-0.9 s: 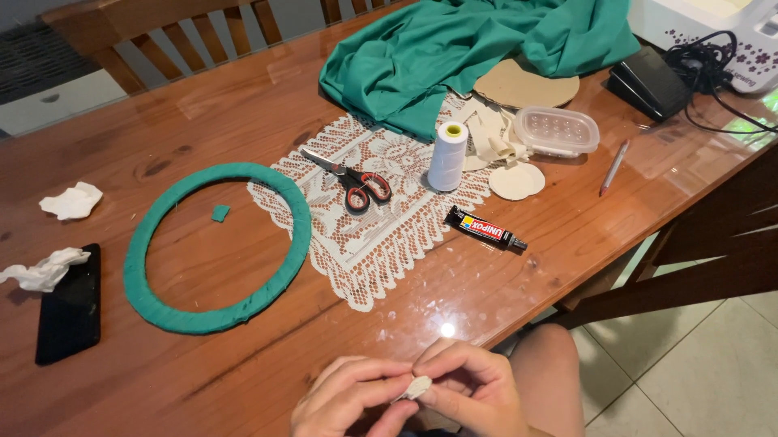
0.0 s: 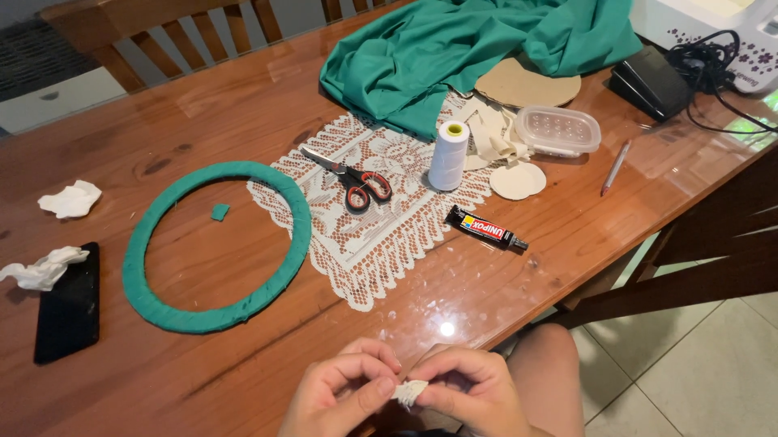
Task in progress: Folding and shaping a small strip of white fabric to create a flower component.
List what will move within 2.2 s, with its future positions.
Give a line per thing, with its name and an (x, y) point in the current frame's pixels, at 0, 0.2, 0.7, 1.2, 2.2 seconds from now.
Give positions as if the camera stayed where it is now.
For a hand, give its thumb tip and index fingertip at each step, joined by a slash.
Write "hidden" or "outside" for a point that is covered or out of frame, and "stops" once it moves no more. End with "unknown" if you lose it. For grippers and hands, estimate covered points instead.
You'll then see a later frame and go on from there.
small folded white fabric piece: (411, 391) (410, 398) (415, 391) (414, 387) (399, 402)
left hand: (392, 386)/(394, 392) (394, 393)/(394, 398) (402, 388)/(399, 386) (409, 383)/(409, 377) (388, 404)/(394, 395)
right hand: (417, 398)/(416, 382) (417, 404)/(414, 388) (419, 398)/(417, 379) (420, 397)/(422, 378) (412, 403)/(414, 400)

